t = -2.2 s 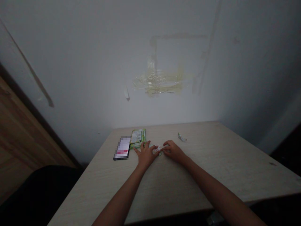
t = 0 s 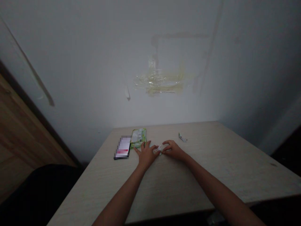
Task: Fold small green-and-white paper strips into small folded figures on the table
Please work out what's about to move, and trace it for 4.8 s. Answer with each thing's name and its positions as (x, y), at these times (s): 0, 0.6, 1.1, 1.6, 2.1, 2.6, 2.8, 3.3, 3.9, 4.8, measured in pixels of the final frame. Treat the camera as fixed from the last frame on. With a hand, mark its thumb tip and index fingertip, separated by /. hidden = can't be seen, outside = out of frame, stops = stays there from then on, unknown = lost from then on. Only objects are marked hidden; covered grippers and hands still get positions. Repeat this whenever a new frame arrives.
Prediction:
left hand: (160, 152)/(158, 147) (160, 151)/(157, 147) (160, 152)/(157, 147) (159, 151)/(158, 147) (158, 151)/(158, 150) (161, 154)/(162, 153) (158, 151)/(159, 151) stops

